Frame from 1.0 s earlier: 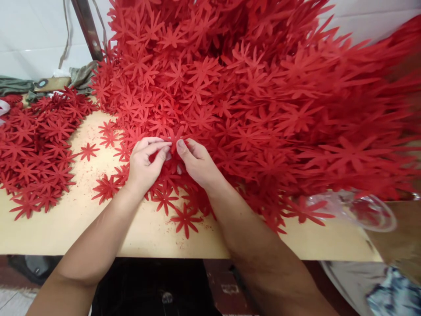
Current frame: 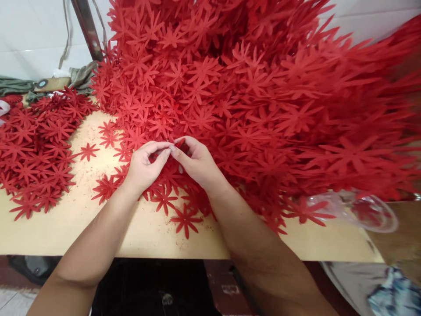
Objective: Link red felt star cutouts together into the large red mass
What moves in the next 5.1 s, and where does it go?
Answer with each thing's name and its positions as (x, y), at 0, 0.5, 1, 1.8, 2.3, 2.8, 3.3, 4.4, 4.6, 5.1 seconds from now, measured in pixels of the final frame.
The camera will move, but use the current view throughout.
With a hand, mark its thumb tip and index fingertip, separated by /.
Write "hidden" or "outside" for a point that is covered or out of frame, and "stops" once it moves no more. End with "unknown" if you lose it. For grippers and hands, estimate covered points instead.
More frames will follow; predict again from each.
red felt star cutout: (173, 143) (168, 146) (170, 143) (166, 145) (162, 148) (163, 149) (173, 143) (187, 137) (181, 140) (171, 145)
left hand: (171, 151)/(174, 147) (173, 152)/(168, 153) (166, 142)/(161, 148) (165, 142)/(159, 138) (159, 141)/(156, 138) (164, 142)/(158, 135) (166, 145)/(166, 136) (168, 160)/(178, 145) (164, 155)/(175, 149) (165, 151)/(165, 155)
right hand: (167, 147)/(173, 149) (165, 151)/(171, 149) (171, 146)/(177, 144) (169, 154)/(169, 136) (168, 151)/(170, 150) (162, 160)/(165, 151) (174, 147)/(178, 150) (185, 135)/(186, 139) (179, 140)/(178, 140) (173, 148)/(175, 151)

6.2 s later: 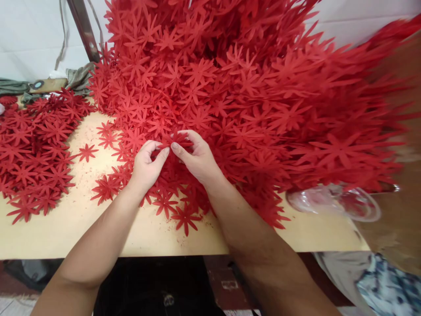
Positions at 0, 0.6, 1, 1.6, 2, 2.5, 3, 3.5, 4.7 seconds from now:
red felt star cutout: (170, 141) (173, 140) (171, 141) (174, 140) (172, 145) (170, 144) (171, 143) (161, 146) (168, 147)
left hand: (170, 148)/(167, 151) (172, 147)/(170, 145) (166, 146)/(158, 142) (174, 148)/(171, 137) (172, 148)/(170, 148) (133, 130)/(129, 133) (175, 149)/(172, 146) (150, 135)/(147, 138) (164, 144)/(164, 145)
right hand: (171, 145)/(174, 144) (169, 144)/(173, 156) (169, 145)/(175, 154) (172, 142)/(185, 157) (173, 143)/(178, 160) (171, 147)/(171, 149) (169, 144)/(181, 158) (167, 148)/(170, 150) (168, 152)/(171, 151)

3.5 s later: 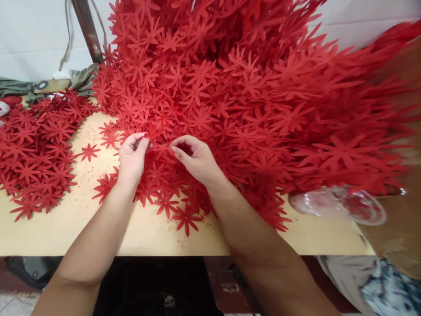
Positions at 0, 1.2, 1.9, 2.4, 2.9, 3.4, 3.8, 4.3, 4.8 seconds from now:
red felt star cutout: (162, 146) (170, 147) (181, 140) (176, 145) (177, 143) (173, 145) (170, 145) (179, 139) (165, 146)
left hand: (151, 135)/(149, 137) (166, 143)/(165, 144) (149, 137)/(145, 127) (179, 154)/(178, 139) (176, 153)/(175, 136) (169, 146)/(174, 146) (169, 145)/(166, 144) (158, 141)/(152, 127) (160, 141)/(158, 139)
right hand: (169, 147)/(171, 150) (169, 151)/(173, 151) (187, 134)/(183, 129) (177, 139)/(177, 133) (180, 137)/(178, 131) (177, 140)/(168, 136) (173, 146)/(161, 137) (180, 135)/(185, 144) (166, 151)/(168, 147)

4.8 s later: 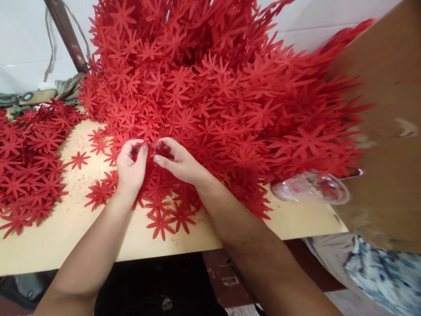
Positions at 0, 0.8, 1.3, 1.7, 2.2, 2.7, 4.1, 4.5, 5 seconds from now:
red felt star cutout: (152, 149) (164, 147) (161, 147) (163, 148) (159, 150) (159, 147) (157, 149) (161, 147) (160, 145)
left hand: (146, 145)/(145, 143) (161, 153)/(161, 149) (139, 143)/(132, 136) (160, 152)/(160, 147) (153, 148)/(153, 151) (153, 149)/(150, 139) (136, 143)/(128, 133) (161, 153)/(158, 148) (137, 140)/(130, 133)
right hand: (152, 155)/(155, 150) (165, 140)/(163, 158) (162, 142)/(164, 154) (165, 140)/(170, 158) (163, 143)/(159, 155) (161, 140)/(167, 156) (157, 146)/(163, 153) (162, 142)/(167, 159) (160, 145)/(162, 145)

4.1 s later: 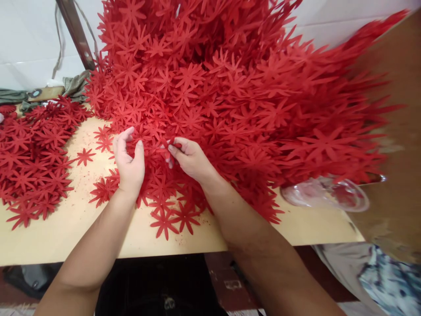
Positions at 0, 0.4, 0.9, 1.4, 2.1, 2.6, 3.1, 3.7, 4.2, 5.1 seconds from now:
red felt star cutout: (163, 147) (167, 145) (166, 143) (166, 142) (167, 144) (165, 145) (164, 146) (165, 143) (172, 141) (169, 145)
left hand: (142, 140)/(134, 130) (167, 151)/(164, 146) (143, 138)/(136, 131) (164, 149)/(163, 137) (133, 134)/(132, 141) (168, 150)/(164, 142) (148, 139)/(146, 140) (154, 148)/(154, 135) (162, 146)/(157, 144) (164, 149)/(161, 150)
right hand: (163, 144)/(168, 151) (168, 140)/(173, 158) (166, 143)/(168, 144) (167, 140)/(180, 156) (167, 143)/(172, 153) (164, 143)/(173, 157) (168, 143)/(171, 151) (168, 142)/(175, 140) (180, 130)/(188, 149) (170, 142)/(176, 141)

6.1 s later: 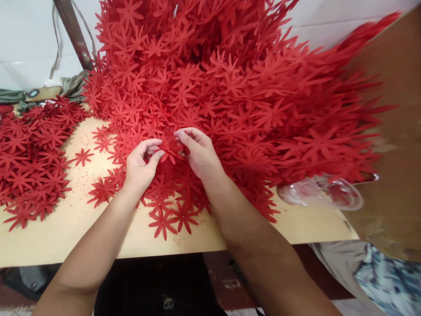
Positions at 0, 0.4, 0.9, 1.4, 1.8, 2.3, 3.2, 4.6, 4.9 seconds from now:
red felt star cutout: (170, 146) (164, 144) (164, 143) (161, 145) (168, 139) (160, 141) (159, 148) (161, 143) (165, 143)
left hand: (163, 152)/(162, 143) (162, 150)/(160, 140) (167, 149)/(161, 139) (158, 146)/(154, 145) (134, 136)/(129, 134) (145, 145)/(151, 137) (157, 148)/(156, 151) (155, 146)/(149, 141) (158, 150)/(158, 144)
right hand: (178, 130)/(177, 137) (164, 145)/(167, 149) (164, 143)/(173, 155) (161, 149)/(166, 155) (173, 140)/(177, 142) (171, 144)/(169, 132) (158, 152)/(161, 148) (168, 140)/(175, 143) (170, 140)/(175, 128)

